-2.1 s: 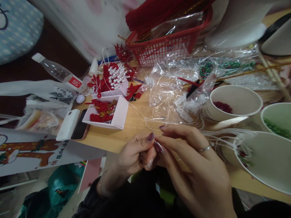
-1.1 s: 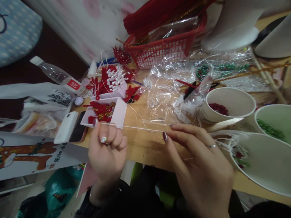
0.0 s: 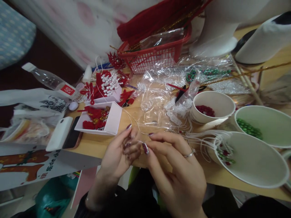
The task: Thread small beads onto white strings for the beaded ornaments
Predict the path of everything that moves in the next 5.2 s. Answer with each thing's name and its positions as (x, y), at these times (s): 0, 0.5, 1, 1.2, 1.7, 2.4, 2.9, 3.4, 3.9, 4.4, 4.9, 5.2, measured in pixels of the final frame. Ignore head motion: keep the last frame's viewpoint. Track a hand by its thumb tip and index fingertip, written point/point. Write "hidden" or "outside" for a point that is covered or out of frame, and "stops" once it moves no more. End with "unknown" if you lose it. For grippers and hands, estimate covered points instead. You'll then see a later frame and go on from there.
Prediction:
white string being beaded: (142, 142) (149, 135) (153, 134) (154, 134) (149, 134) (140, 150) (139, 150) (142, 146) (148, 139) (145, 139) stops
left hand: (136, 128)/(134, 137) (141, 134)/(141, 125) (141, 131)/(150, 124) (139, 129)/(147, 129) (139, 126)/(128, 146) (141, 135)/(129, 153) (142, 137)/(129, 154) (144, 135)/(129, 153) (144, 131)/(142, 138) (145, 131)/(145, 136) stops
right hand: (151, 148)/(145, 146) (158, 142)/(153, 141) (160, 142)/(156, 140) (161, 142)/(157, 141) (158, 142)/(155, 141) (146, 154)/(143, 157) (145, 154)/(140, 156) (148, 152)/(144, 155) (155, 146)/(151, 147) (151, 147)/(147, 147) (151, 146)/(147, 146) (150, 144)/(146, 145)

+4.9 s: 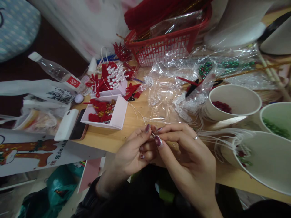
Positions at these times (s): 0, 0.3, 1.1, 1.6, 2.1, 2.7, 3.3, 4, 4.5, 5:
left hand: (154, 127)/(154, 132) (153, 127)/(153, 131) (152, 127)/(153, 129) (153, 128)/(153, 130) (153, 129)/(153, 132) (152, 124)/(151, 131) (150, 122)/(150, 130) (152, 128)/(152, 133) (155, 126)/(153, 132) (151, 126)/(154, 129)
right hand: (160, 142)/(157, 142) (159, 140)/(155, 140) (159, 141)/(156, 141) (160, 143)/(157, 142) (161, 144)/(157, 143) (158, 140)/(154, 140) (156, 141)/(151, 139) (158, 140)/(152, 139) (159, 140)/(154, 138) (159, 138)/(155, 137)

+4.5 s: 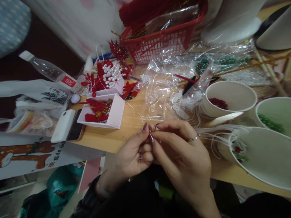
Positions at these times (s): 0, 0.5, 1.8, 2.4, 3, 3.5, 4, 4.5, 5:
white string being beaded: (151, 131) (152, 131) (149, 142) (147, 143) (149, 152) (149, 152) (149, 153) (151, 152) (153, 149)
left hand: (152, 125)/(150, 130) (149, 125)/(152, 128) (146, 122)/(136, 146) (147, 124)/(140, 150) (145, 132)/(141, 161) (148, 136)/(143, 165) (148, 137)/(142, 165) (149, 140)/(142, 165) (150, 135)/(143, 158)
right hand: (156, 138)/(150, 137) (156, 136)/(152, 136) (153, 144)/(149, 148) (152, 147)/(146, 150) (151, 153)/(150, 163) (152, 156)/(150, 165) (152, 156)/(150, 165) (154, 155)/(153, 164) (155, 154)/(154, 153)

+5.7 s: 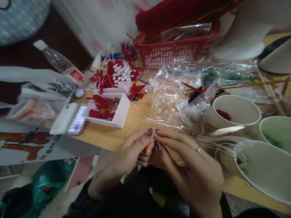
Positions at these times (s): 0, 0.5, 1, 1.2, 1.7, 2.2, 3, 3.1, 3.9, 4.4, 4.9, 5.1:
white string being beaded: (154, 137) (154, 135) (154, 136) (155, 134) (153, 136) (148, 125) (150, 138) (150, 138) (156, 137) (154, 139) (154, 141) (154, 142)
left hand: (153, 128)/(145, 151) (156, 127)/(147, 148) (152, 128)/(148, 150) (154, 129)/(148, 148) (152, 129)/(147, 151) (105, 114)/(112, 137) (145, 127)/(141, 148) (145, 124)/(138, 145) (154, 133)/(141, 146) (159, 132)/(135, 152) (156, 134)/(135, 153) (156, 135)/(136, 153)
right hand: (161, 146)/(155, 140) (161, 146)/(154, 140) (161, 144)/(153, 142) (160, 146)/(152, 142) (161, 144)/(153, 141) (174, 132)/(169, 130) (156, 146)/(149, 140) (156, 148)/(149, 143) (166, 143)/(158, 140) (164, 146)/(157, 142) (163, 147)/(157, 145) (162, 148)/(157, 146)

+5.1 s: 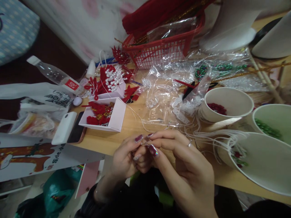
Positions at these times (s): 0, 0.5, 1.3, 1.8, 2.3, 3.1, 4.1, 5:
white string being beaded: (146, 144) (147, 142) (145, 140) (146, 138) (144, 142) (135, 133) (150, 131) (149, 136)
left hand: (146, 137)/(132, 156) (147, 135)/(134, 155) (147, 134)/(138, 154) (144, 135)/(142, 157) (141, 136)/(140, 162) (85, 138)/(81, 163) (138, 135)/(130, 162) (142, 133)/(141, 135)
right hand: (155, 148)/(148, 147) (156, 147)/(148, 145) (154, 145)/(146, 141) (155, 146)/(144, 141) (153, 148)/(143, 144) (166, 133)/(160, 130) (146, 149)/(136, 146) (144, 155)/(136, 152)

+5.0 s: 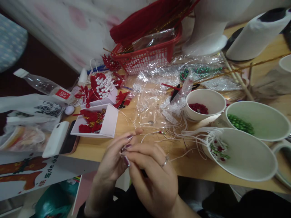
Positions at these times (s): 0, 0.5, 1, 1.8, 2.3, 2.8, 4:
white string being beaded: (139, 139) (140, 140) (141, 140) (134, 142) stops
left hand: (132, 137)/(132, 139) (127, 126)/(121, 146) unknown
right hand: (132, 158)/(123, 156) (128, 163)/(120, 162) (127, 161)/(120, 160) (141, 149)/(135, 147) (142, 149)/(136, 148) (141, 149)/(134, 148) (136, 145)/(132, 148)

